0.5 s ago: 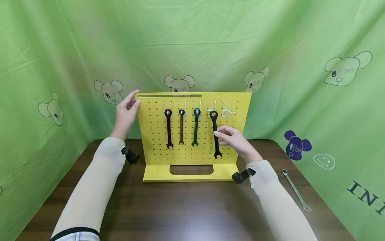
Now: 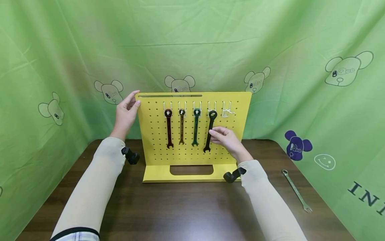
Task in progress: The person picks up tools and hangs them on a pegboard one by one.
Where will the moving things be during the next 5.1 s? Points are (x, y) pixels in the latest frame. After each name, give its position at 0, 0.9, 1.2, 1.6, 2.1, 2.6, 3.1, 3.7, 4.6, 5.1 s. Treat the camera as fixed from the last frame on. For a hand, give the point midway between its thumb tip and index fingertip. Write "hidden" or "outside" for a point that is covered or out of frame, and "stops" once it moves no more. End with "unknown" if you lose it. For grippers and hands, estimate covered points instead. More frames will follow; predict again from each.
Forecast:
right hand: (220, 131) (230, 140) (238, 147) (254, 154) (280, 166) (298, 176) (303, 181) (301, 185) unknown

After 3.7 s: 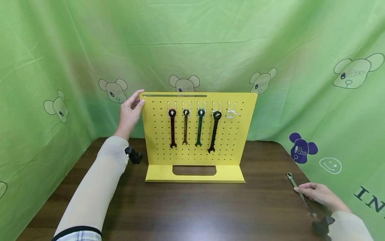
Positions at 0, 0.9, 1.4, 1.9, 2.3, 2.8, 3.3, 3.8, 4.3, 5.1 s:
silver combination wrench: (300, 193) (301, 193) (301, 193) (295, 190) (286, 179) (269, 152) (251, 136) (242, 136) (232, 132) (231, 130)

